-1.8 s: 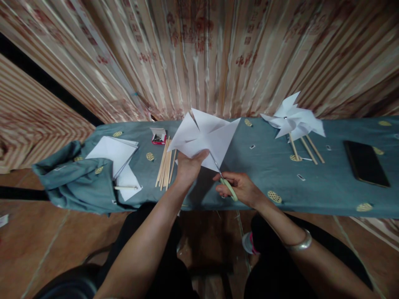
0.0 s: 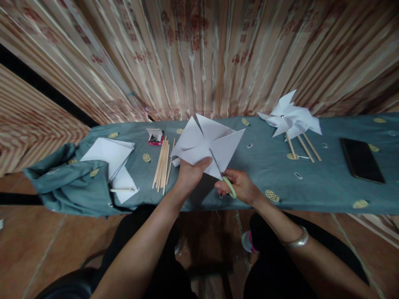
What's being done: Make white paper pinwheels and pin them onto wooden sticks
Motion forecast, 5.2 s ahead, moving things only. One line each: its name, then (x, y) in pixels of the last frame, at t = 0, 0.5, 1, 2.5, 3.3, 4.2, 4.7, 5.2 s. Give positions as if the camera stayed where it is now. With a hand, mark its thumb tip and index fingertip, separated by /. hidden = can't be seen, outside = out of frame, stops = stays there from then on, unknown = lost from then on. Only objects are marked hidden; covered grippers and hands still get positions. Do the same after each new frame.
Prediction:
white paper square with diagonal cuts: (208, 145) (208, 146) (206, 146) (230, 166) stops
green-handled scissors: (224, 178) (223, 177) (223, 178) (266, 163) (262, 159) (265, 157) stops
green and white glue stick: hidden hidden hidden (188, 155) (186, 153) (238, 145) (241, 144) (243, 150)
white glue stick cap: hidden hidden hidden (177, 161) (176, 160) (196, 158) (192, 163) (188, 168)
left hand: (211, 157)/(202, 146) (212, 159)/(204, 148) (212, 159)/(203, 148) (229, 176)/(224, 169) (181, 160)/(182, 156) (202, 161)/(201, 154) (205, 159)/(208, 150) (234, 186)/(233, 171)
right hand: (211, 188)/(213, 181) (211, 187)/(212, 181) (211, 186)/(214, 183) (266, 169)/(271, 163) (265, 160)/(271, 157) (240, 140)/(236, 149) (243, 142)/(238, 148) (234, 156)/(237, 155)

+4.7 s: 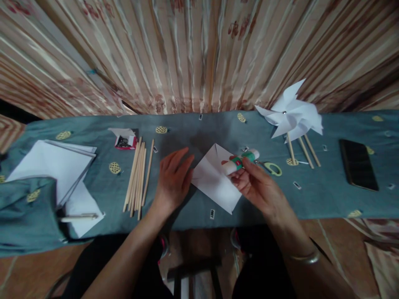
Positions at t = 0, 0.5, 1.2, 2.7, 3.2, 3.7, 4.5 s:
green and white glue stick: (241, 162) (241, 165) (236, 167) (231, 172) (233, 174) (236, 172) (234, 167)
left hand: (193, 172)/(196, 160) (228, 203)/(226, 183) stops
right hand: (242, 157)/(235, 162) (228, 169)/(232, 166) (226, 170)/(230, 166) (223, 175)/(225, 169) (224, 177)/(227, 171) (226, 176)/(230, 170) (223, 172)/(228, 167)

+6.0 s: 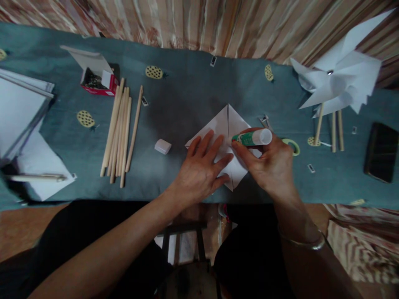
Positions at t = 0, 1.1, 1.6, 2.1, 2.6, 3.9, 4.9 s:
green and white glue stick: (251, 139) (253, 135) (223, 144) (221, 147) (205, 153) (175, 137) (175, 137)
white glue stick cap: (163, 146) (162, 148) (186, 148) (191, 151) (182, 158) (158, 142) (158, 142)
left hand: (227, 178)/(231, 157) (160, 153)/(172, 142) (194, 158)/(195, 143) (193, 160)/(196, 145) (194, 163)/(194, 150) (222, 169)/(221, 169) (218, 161)/(221, 164)
right hand: (234, 143)/(239, 138) (259, 126)/(249, 129) (226, 146)/(226, 139) (222, 150)/(221, 143) (211, 158)/(209, 145) (238, 166)/(235, 165) (244, 162)/(234, 155)

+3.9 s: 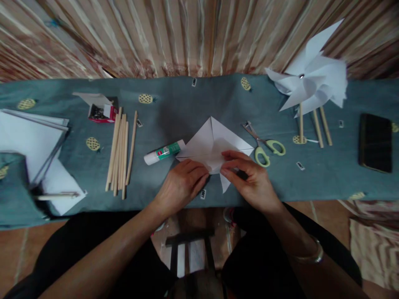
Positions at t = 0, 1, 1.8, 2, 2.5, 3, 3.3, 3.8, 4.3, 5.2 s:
white paper square with diagonal cuts: (214, 151) (215, 149) (215, 149) (215, 149) (215, 148) (214, 147) (218, 152) (220, 157) (213, 166) (211, 161)
green and white glue stick: (166, 151) (166, 151) (166, 151) (166, 151) (166, 151) (166, 151) (166, 151) (164, 148) (155, 141) (155, 141)
white glue stick cap: (151, 158) (151, 158) (151, 158) (151, 158) (151, 158) (151, 158) (151, 158) (149, 156) (140, 148) (140, 148)
left hand: (209, 176)/(210, 175) (206, 169)/(209, 171) (206, 167)/(210, 170) (206, 168)/(209, 171) (206, 167)/(209, 171) (210, 173)/(212, 169) (210, 173)/(211, 170) (198, 167)/(196, 160) (205, 183)/(204, 167) (201, 194)/(205, 190)
right hand: (223, 171)/(221, 171) (229, 167)/(218, 162) (227, 169)/(212, 161) (227, 169)/(212, 159) (223, 166)/(209, 155) (221, 167)/(210, 157) (235, 157)/(228, 135) (245, 155)/(246, 142) (242, 167)/(242, 157) (242, 190)/(227, 177)

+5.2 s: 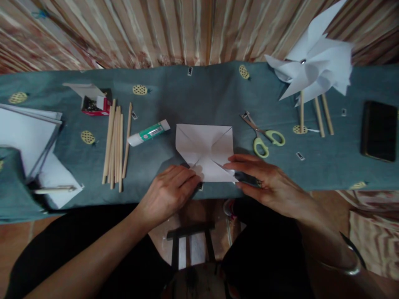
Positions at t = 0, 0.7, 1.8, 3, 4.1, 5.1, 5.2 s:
white paper square with diagonal cuts: (207, 152) (206, 152) (205, 151) (204, 150) (206, 149) (217, 158) (217, 158)
left hand: (197, 185)/(201, 182) (199, 191)/(207, 184) (202, 189)/(212, 180) (203, 186)/(210, 179) (178, 162)/(188, 160) (203, 188)/(203, 187) (202, 189)/(202, 187)
right hand: (240, 181)/(224, 168) (221, 170)/(215, 171) (216, 164)/(211, 166) (211, 170)/(200, 161) (234, 153)/(234, 154) (244, 169)/(232, 159) (239, 176)/(226, 164)

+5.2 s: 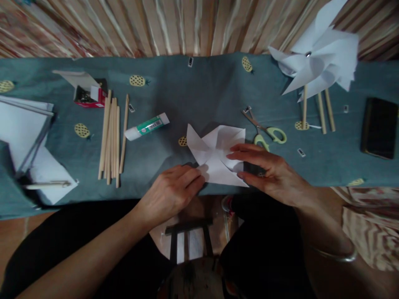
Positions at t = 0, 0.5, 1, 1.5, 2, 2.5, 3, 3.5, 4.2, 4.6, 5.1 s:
white paper square with diagonal cuts: (217, 153) (215, 152) (215, 151) (214, 151) (214, 151) (214, 150) (213, 149) (213, 149) (207, 148) stops
left hand: (201, 184)/(202, 183) (205, 186)/(211, 180) (210, 188)/(217, 179) (210, 189)/(217, 180) (210, 188)/(218, 180) (210, 188)/(218, 180) (210, 186)/(216, 179) (210, 185)/(216, 178) (185, 161)/(192, 158) (213, 183)/(212, 173) (203, 179)/(201, 178)
right hand: (239, 171)/(226, 160) (228, 171)/(227, 171) (224, 162)/(222, 166) (224, 162)/(222, 164) (223, 163)/(215, 157) (223, 165)/(209, 156) (220, 165)/(210, 157) (220, 165)/(208, 156) (236, 140)/(232, 131) (236, 142)/(232, 132) (247, 158)/(230, 154)

